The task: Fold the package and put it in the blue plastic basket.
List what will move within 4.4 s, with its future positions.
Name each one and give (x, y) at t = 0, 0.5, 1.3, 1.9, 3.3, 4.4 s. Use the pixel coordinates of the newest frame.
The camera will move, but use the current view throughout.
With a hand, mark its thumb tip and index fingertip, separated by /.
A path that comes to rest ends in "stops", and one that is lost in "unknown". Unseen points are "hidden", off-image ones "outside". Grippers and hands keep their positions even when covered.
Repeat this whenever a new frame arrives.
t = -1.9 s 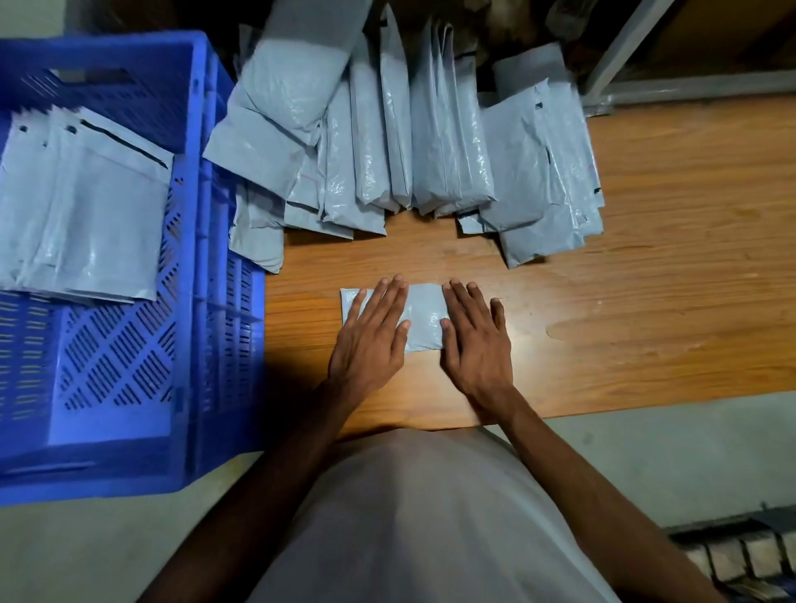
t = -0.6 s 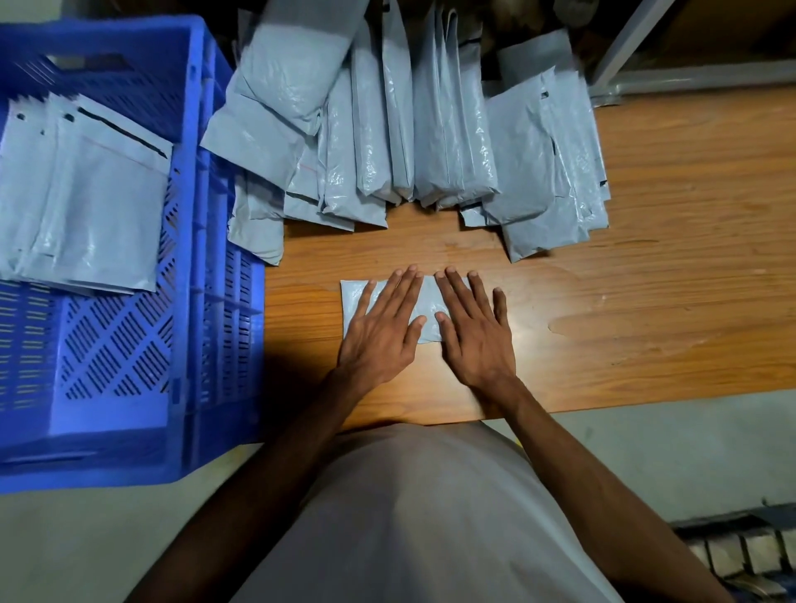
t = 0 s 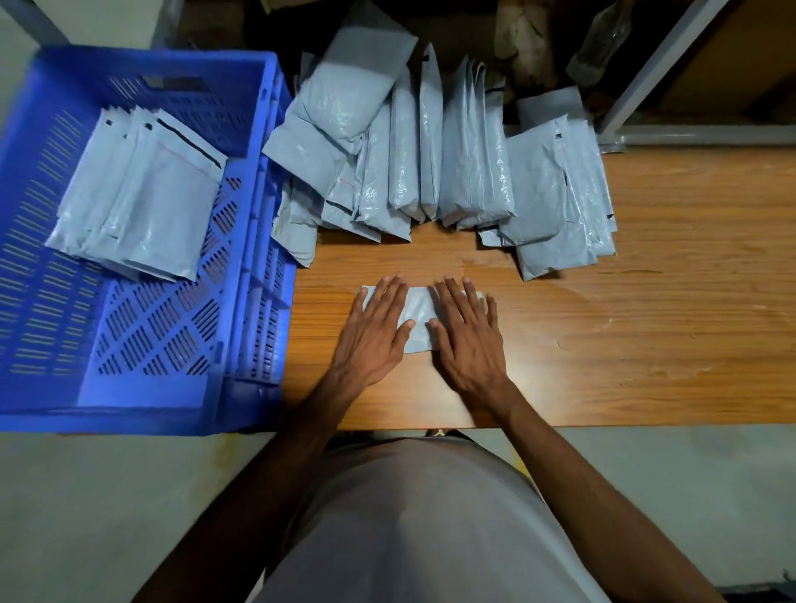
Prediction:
left hand: (408, 319)/(400, 281) (406, 318)/(397, 281) (389, 320)/(392, 281) (389, 371)/(400, 334) (407, 325)/(404, 287) (411, 325)/(415, 290)
right hand: (439, 318)/(444, 281) (431, 319)/(434, 282) (445, 316)/(451, 277) (458, 373)/(448, 336) (436, 322)/(439, 287) (455, 326)/(454, 292)

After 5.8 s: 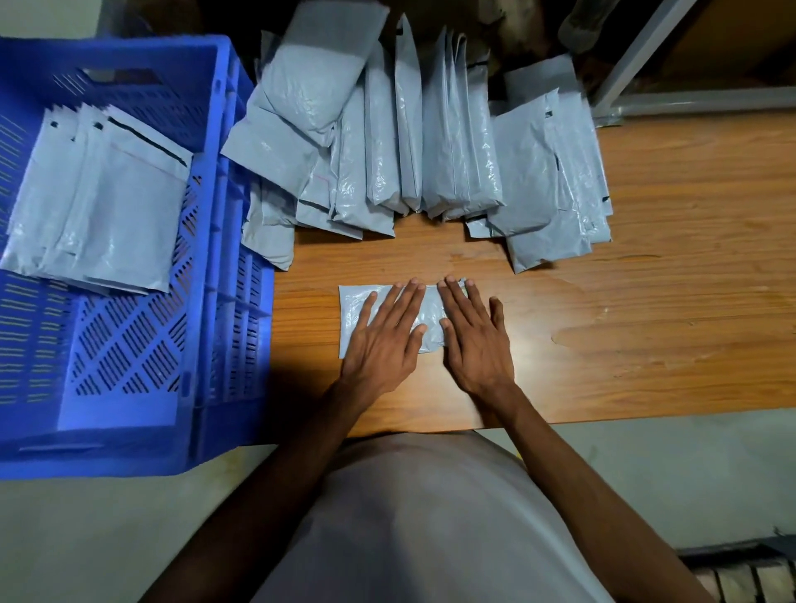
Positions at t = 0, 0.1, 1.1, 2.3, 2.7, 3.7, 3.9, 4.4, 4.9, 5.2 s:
grey plastic mailer package: (405, 320) (406, 318) (401, 319) (399, 321) (404, 300) (407, 301) (406, 300) (406, 302) (406, 312) (403, 311)
left hand: (419, 325)/(416, 287) (418, 325)/(414, 285) (385, 323)/(378, 285) (377, 324)/(366, 272) (367, 309)/(378, 284) (393, 304)/(387, 266) (395, 305)/(388, 267) (388, 304)/(381, 268) (389, 338)/(359, 313) (389, 337)/(371, 316)
right hand: (451, 320)/(449, 284) (451, 319)/(449, 282) (414, 319)/(417, 282) (425, 317)/(426, 274) (443, 321)/(431, 292) (423, 310)/(426, 271) (422, 309)/(426, 270) (423, 310)/(422, 274) (421, 341)/(424, 342) (425, 324)/(423, 305)

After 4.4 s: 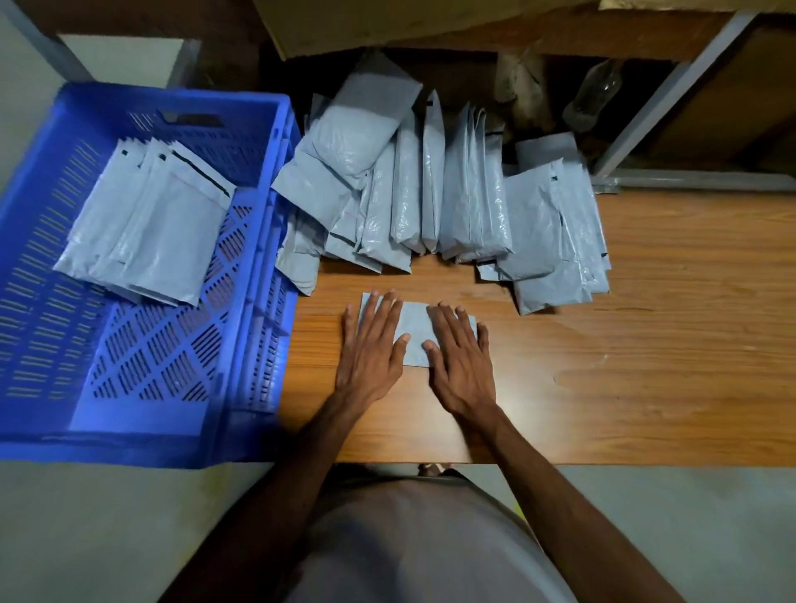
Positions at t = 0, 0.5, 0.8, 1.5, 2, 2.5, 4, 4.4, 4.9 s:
grey plastic mailer package: (418, 333) (418, 336) (415, 334) (357, 187) (187, 161) (196, 214) (207, 221) (202, 215) (188, 214)
left hand: (401, 333)/(397, 300) (400, 366)/(373, 340) (400, 365)/(384, 344) (331, 212)/(332, 179) (111, 187)/(131, 167) (162, 236)/(158, 223) (183, 243)/(138, 177) (184, 223)/(145, 175) (149, 193)/(131, 162)
right hand: (434, 341)/(435, 308) (430, 370)/(433, 373) (435, 355)/(434, 337) (407, 168)/(384, 143) (206, 122)/(184, 95) (187, 188)/(167, 151) (195, 203)/(207, 180) (196, 197)/(204, 179) (184, 171)/(188, 141)

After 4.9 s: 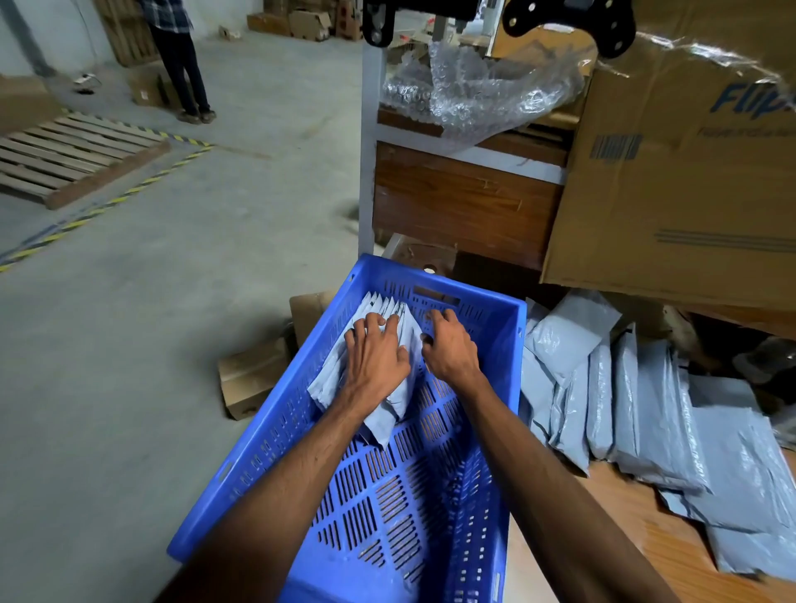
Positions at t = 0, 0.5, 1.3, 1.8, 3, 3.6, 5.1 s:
grey plastic mailer package: (571, 332) (571, 332) (571, 332) (569, 332) (621, 595) outside (615, 585)
left hand: (401, 347)/(393, 319) (426, 328)/(419, 295) (588, 393)/(579, 354) (579, 378)/(550, 364) (624, 591)/(596, 564) (640, 602)/(618, 556) (618, 567)/(609, 529)
right hand: (426, 335)/(432, 312) (465, 311)/(472, 283) (609, 397)/(614, 370) (610, 420)/(612, 398) (667, 601)/(652, 575) outside/(671, 581) (668, 596)/(662, 550)

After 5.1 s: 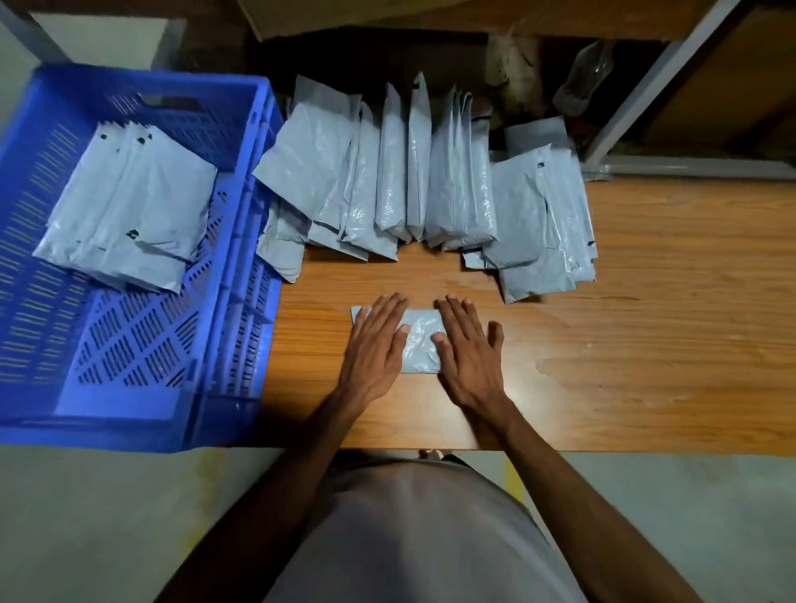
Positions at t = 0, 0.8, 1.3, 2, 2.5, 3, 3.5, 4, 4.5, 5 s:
left hand: (402, 325)/(403, 298) (392, 329)/(388, 296) (394, 329)/(391, 297) (382, 343)/(391, 320) (404, 330)/(401, 299) (404, 328)/(404, 296) (406, 328)/(403, 297) (390, 324)/(388, 293) stops
right hand: (445, 333)/(447, 300) (423, 334)/(425, 301) (421, 333)/(424, 299) (457, 340)/(457, 313) (442, 334)/(444, 304) (438, 330)/(437, 297) (437, 330)/(436, 298) (419, 332)/(420, 299) stops

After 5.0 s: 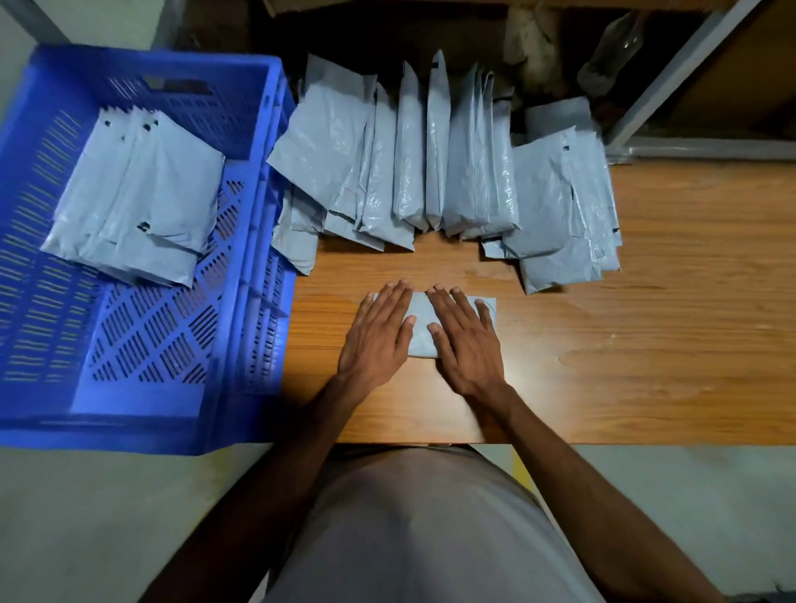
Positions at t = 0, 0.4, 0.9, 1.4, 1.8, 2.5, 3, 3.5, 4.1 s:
grey plastic mailer package: (432, 324) (437, 324) (438, 324) (438, 326) (436, 331) (432, 342) (429, 335) (430, 334) (424, 337)
left hand: (409, 318)/(406, 287) (432, 326)/(430, 291) (431, 324)/(430, 292) (432, 323)/(432, 292) (394, 361)/(399, 319) (410, 332)/(401, 304) (424, 331)/(421, 298) (425, 329)/(420, 294) (414, 332)/(408, 298)
right hand: (439, 324)/(437, 292) (463, 325)/(463, 293) (462, 324)/(461, 292) (462, 326)/(461, 295) (485, 369)/(475, 317) (465, 339)/(466, 306) (453, 335)/(455, 299) (451, 333)/(454, 295) (450, 333)/(449, 302)

